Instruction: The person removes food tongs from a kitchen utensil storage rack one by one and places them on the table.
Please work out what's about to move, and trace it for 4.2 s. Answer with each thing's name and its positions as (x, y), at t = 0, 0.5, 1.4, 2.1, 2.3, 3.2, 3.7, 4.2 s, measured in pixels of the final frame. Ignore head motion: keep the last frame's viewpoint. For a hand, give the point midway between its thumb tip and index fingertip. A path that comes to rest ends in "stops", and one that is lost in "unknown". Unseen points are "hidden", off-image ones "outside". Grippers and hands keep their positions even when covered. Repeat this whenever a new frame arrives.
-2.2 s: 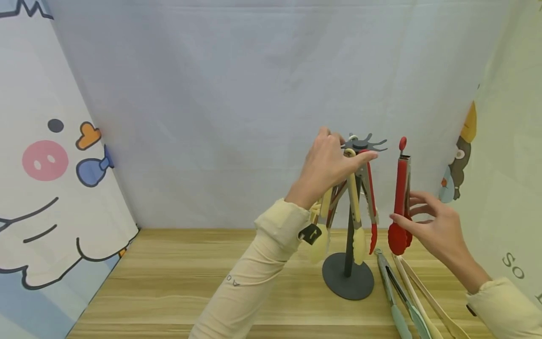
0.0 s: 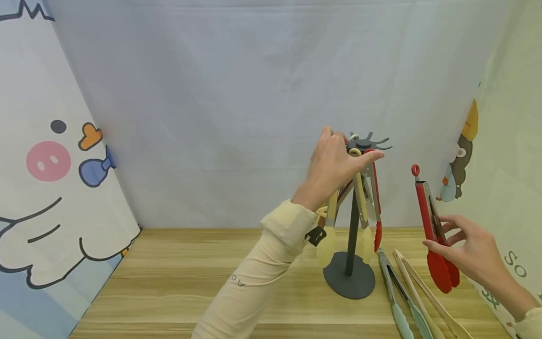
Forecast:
large red silicone tongs: (432, 232) (440, 243) (453, 257) (462, 274) (463, 277) (462, 290) (461, 294) (458, 298)
right hand: (416, 227) (422, 237) (433, 249) (441, 261) (442, 263) (443, 279) (443, 286) (445, 299)

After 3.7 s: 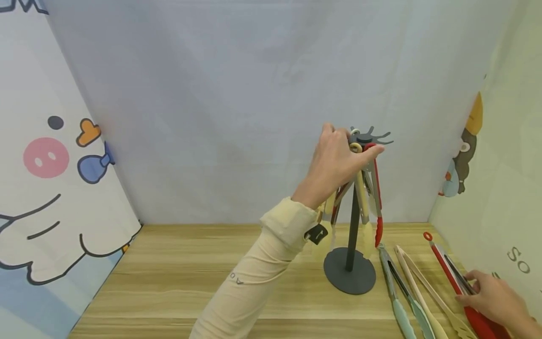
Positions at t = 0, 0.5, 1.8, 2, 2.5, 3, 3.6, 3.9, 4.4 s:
dark gray rotating utensil rack: (355, 210) (355, 209) (354, 210) (353, 210) (354, 210) (353, 210) (358, 211) (359, 234) (357, 244)
left hand: (358, 155) (357, 154) (353, 152) (352, 150) (353, 150) (349, 146) (357, 146) (359, 158) (359, 163)
right hand: (444, 282) (445, 295) unknown

